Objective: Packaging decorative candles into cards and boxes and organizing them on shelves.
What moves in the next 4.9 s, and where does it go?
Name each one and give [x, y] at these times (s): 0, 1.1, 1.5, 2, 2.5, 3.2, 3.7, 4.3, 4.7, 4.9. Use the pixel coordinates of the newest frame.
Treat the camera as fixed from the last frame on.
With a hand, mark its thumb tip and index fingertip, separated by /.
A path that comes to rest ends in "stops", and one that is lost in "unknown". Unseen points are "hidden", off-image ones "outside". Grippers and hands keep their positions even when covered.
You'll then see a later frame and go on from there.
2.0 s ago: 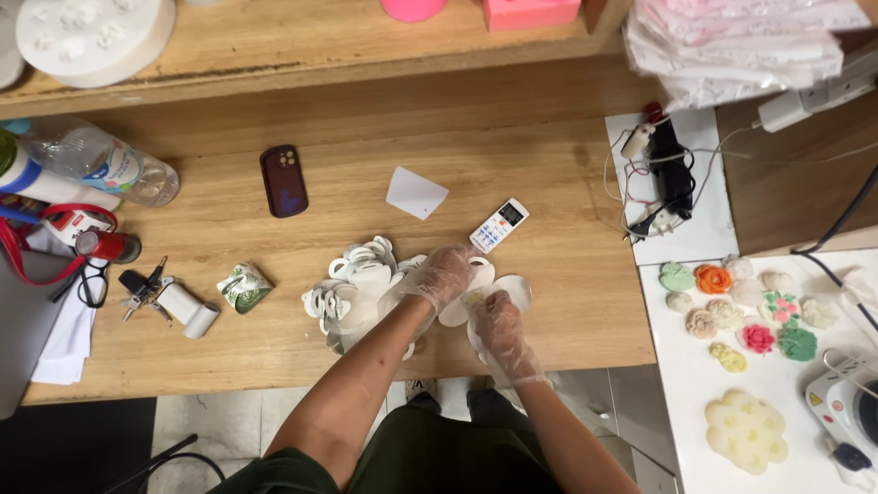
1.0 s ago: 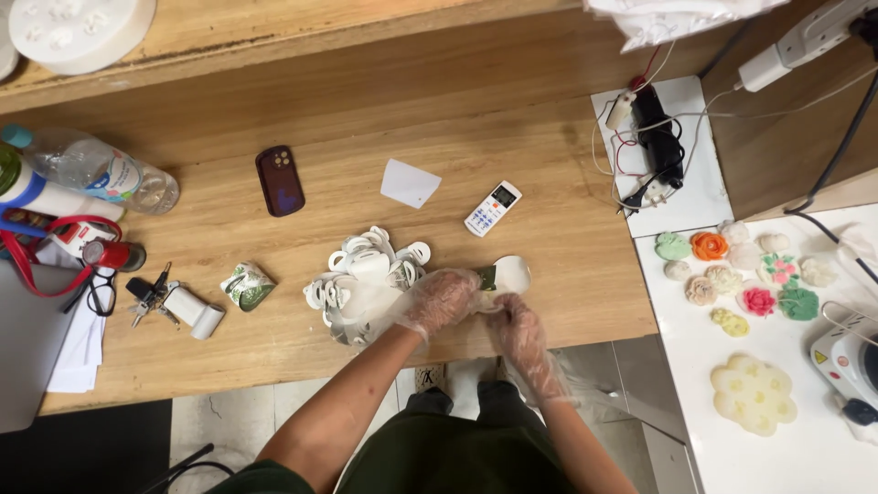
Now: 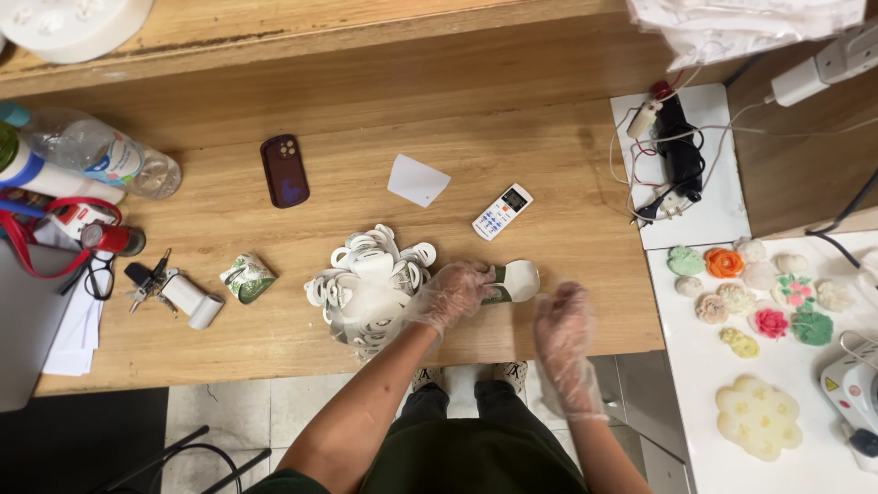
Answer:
green leaf-print gift box: [508, 283] [487, 286] [492, 284] [486, 287] [487, 282] [478, 283] [468, 280] [468, 287] [479, 296] [481, 299]
left hand: [495, 293]/[493, 275] [484, 289]/[476, 279] [476, 293]/[484, 272] [482, 294]/[478, 291] [478, 282]/[475, 281] [478, 294]/[481, 265] [479, 291]/[474, 294] [433, 283]/[440, 271] [464, 300]/[477, 279] [462, 309]/[474, 277]
right hand: [550, 292]/[547, 289] [496, 308]/[494, 293] [501, 290]/[499, 281] [501, 294]/[499, 277] [498, 293]/[496, 277] [486, 289]/[486, 288] [487, 304]/[485, 295] [493, 296]/[492, 291] [495, 305]/[499, 292] [495, 303]/[496, 302]

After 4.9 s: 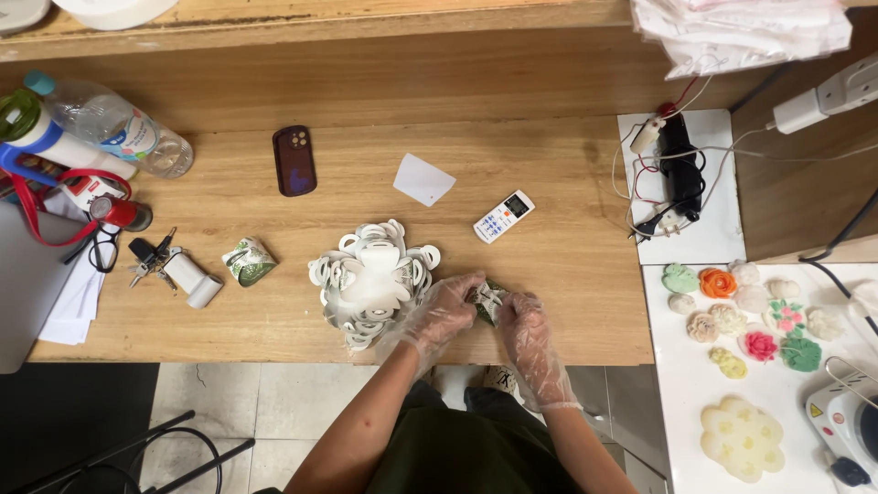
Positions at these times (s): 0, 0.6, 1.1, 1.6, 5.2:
left hand: [468, 308]/[482, 278] [483, 302]/[487, 282] [479, 305]/[486, 291] [488, 308]/[495, 295] unknown

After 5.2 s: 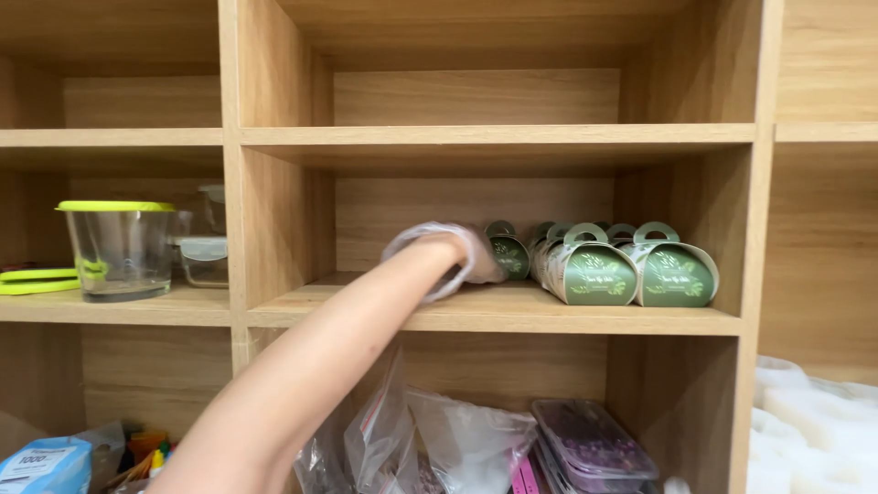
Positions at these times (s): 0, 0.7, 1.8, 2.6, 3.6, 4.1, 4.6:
green leaf-print gift box: [505, 255] [492, 270] stops
green leaf-print gift box: [594, 270] [594, 270] [441, 273] stops
green leaf-print gift box: [672, 270] [672, 270] [672, 270] [661, 290] [403, 267] [396, 266] [396, 266]
green leaf-print gift box: [624, 240] [624, 240] [624, 240] [624, 240] [624, 240] [624, 240] [600, 299]
left hand: [503, 276]/[474, 271] [431, 270]/[452, 256] [340, 302]/[324, 335] [342, 302]/[333, 322] [362, 296]/[349, 300] [371, 291]/[364, 291] [356, 262]/[338, 212]
right hand: [746, 491]/[743, 440] [589, 314]/[600, 276] [451, 249]/[443, 237] [670, 273]/[619, 276] [400, 248]/[407, 234] [565, 259]/[583, 232] [611, 261]/[575, 234]

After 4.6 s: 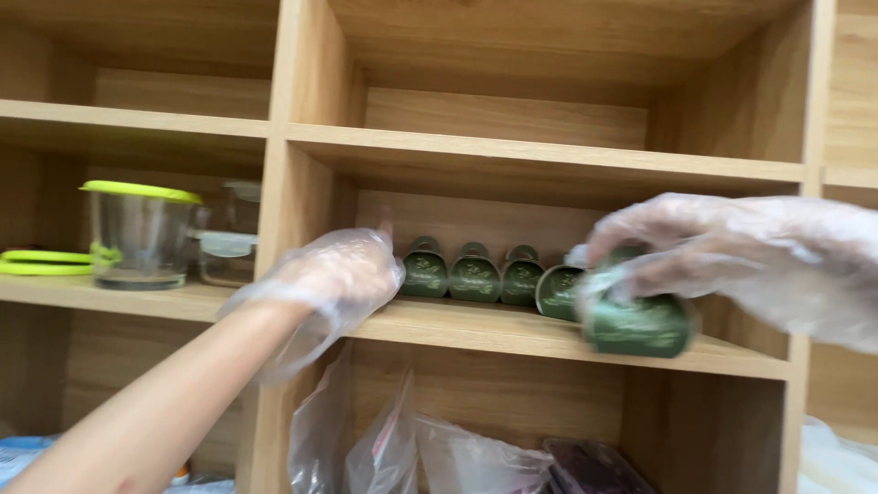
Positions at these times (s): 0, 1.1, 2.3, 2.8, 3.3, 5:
green leaf-print gift box: [635, 316] [400, 264] stops
green leaf-print gift box: [560, 291] [597, 299] [588, 285] [677, 281] stops
left hand: [391, 267]/[374, 219] [438, 301]/[410, 285] [406, 246]/[394, 263] unknown
right hand: [651, 279]/[610, 255] [567, 301]/[565, 289] [570, 287]/[584, 281] unknown

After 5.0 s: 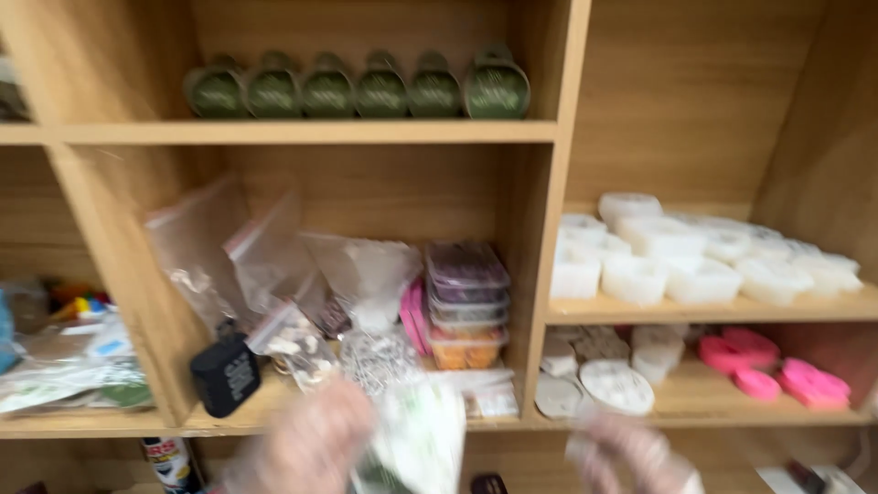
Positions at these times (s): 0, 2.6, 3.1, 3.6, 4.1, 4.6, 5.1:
right hand: [584, 410]/[597, 380] outside outside outside outside unknown

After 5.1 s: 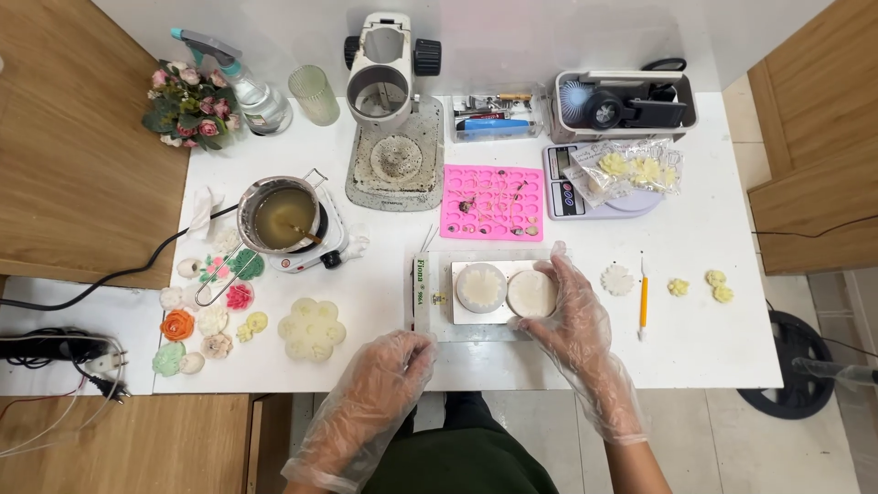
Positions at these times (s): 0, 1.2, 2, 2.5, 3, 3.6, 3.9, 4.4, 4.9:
round white silicone mold: [531, 292] [708, 321] [708, 318] [708, 318] [708, 318] hidden hidden hidden hidden
round translucent silicone mold: [480, 287] [480, 287] [520, 287] [612, 312] [614, 313] [614, 313] hidden hidden hidden
yellow flower candle in card packet: [608, 166] [608, 166] [608, 166] [608, 166] [604, 154] [560, 173] [273, 444] outside outside
left hand: [429, 357]/[427, 348] [457, 356]/[450, 344] [500, 299]/[490, 274] [523, 322]/[518, 313] [426, 310]/[430, 305] [436, 360]/[443, 337] outside/[286, 461] outside outside
right hand: [523, 325]/[558, 254] [668, 319]/[738, 305] [516, 315]/[564, 253] [601, 326]/[649, 298] [605, 181]/[609, 157] [589, 189]/[584, 178] outside outside outside

